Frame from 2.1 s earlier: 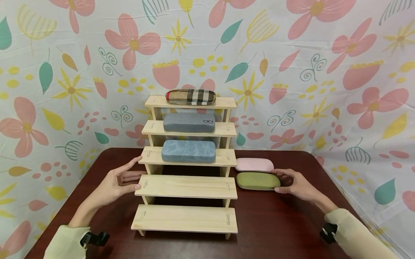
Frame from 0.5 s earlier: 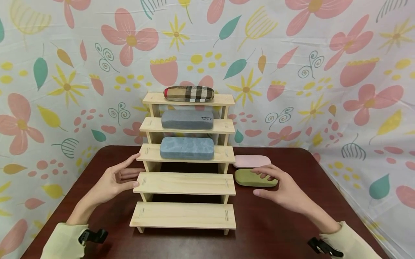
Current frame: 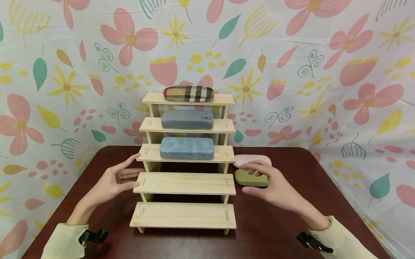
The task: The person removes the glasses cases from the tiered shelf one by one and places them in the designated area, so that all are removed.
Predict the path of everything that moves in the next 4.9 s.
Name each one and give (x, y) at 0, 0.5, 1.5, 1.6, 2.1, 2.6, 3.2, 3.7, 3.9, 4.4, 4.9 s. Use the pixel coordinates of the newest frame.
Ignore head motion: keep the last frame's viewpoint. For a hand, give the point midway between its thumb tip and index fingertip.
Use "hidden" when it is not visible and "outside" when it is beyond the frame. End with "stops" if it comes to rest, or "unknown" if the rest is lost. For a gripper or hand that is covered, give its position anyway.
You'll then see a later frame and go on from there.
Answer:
right hand: (247, 178) (235, 171) (218, 149) (216, 148) (213, 148) (213, 148) (210, 148) stops

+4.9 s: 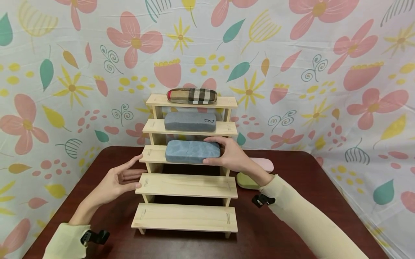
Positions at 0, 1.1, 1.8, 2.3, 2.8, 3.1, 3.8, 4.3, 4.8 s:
light blue mottled glasses case: (193, 151) (202, 155) (212, 156) (221, 158) (232, 160) (242, 162) (262, 171) (274, 177) (275, 188)
right hand: (210, 151) (219, 153) (230, 155) (240, 157) (252, 159) (261, 162) (281, 171) (294, 177) (293, 187)

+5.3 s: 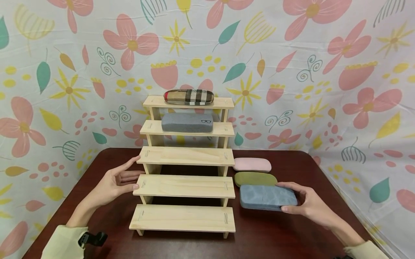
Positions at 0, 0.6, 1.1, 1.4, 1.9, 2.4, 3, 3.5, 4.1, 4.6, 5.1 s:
right hand: (286, 194) (281, 197) (278, 196) (278, 197) (277, 198) (277, 198) (277, 198) (277, 197) (277, 196) (277, 196) (282, 194)

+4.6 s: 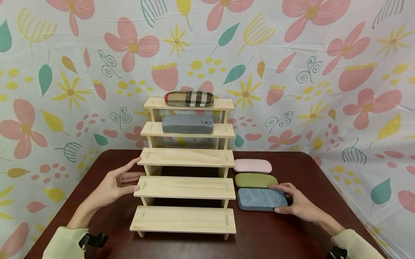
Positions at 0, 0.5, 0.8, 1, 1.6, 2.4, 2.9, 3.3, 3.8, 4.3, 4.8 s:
right hand: (278, 198) (282, 196) (284, 190) (283, 184) (270, 162) (239, 135) (223, 125) (213, 122) (207, 121) stops

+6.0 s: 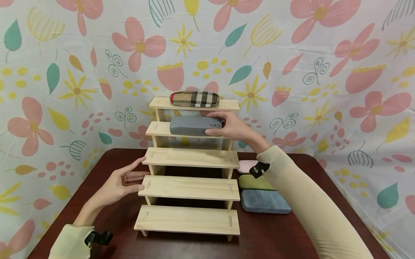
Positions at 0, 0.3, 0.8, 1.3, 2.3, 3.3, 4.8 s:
gray glasses case with eyeglasses logo: (196, 126) (196, 126) (201, 127) (206, 127) (223, 140) (248, 165) (276, 207)
right hand: (213, 123) (212, 122) (217, 124) (223, 126) (241, 138) (266, 164) (296, 207)

